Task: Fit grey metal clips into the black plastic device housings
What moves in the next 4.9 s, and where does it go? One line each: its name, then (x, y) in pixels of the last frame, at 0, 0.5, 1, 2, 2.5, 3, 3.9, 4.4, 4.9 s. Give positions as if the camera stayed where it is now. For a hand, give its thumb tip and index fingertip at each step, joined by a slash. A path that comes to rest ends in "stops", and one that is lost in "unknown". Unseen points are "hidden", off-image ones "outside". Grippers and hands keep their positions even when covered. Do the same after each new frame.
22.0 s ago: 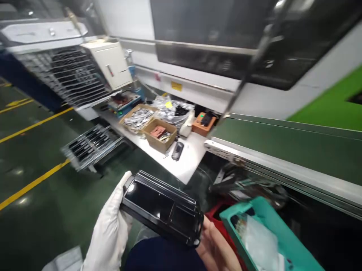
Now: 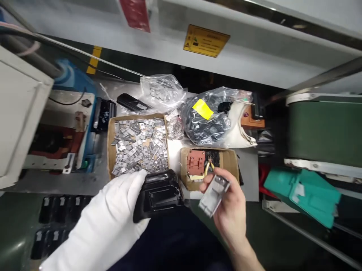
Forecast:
black plastic device housing: (154, 196) (178, 212) (174, 197) (168, 183) (165, 183) (185, 211) (180, 219) (230, 225) (313, 213)
grey metal clip: (214, 196) (228, 224) (196, 199) (188, 185) (185, 189) (228, 220) (218, 230) (284, 234) outside
left hand: (148, 208)/(146, 174) (170, 228)/(173, 185) (165, 198)/(173, 177) (165, 186)/(173, 166) (164, 187)/(173, 169) (53, 243)/(101, 180) (98, 219)/(123, 201) (128, 221)/(144, 195) unknown
right hand: (228, 190)/(211, 172) (237, 245)/(234, 218) (201, 191)/(199, 199) (194, 191)/(197, 163) (200, 196)/(199, 205) (245, 222)/(224, 206) (243, 235)/(220, 241) (309, 228)/(287, 241) outside

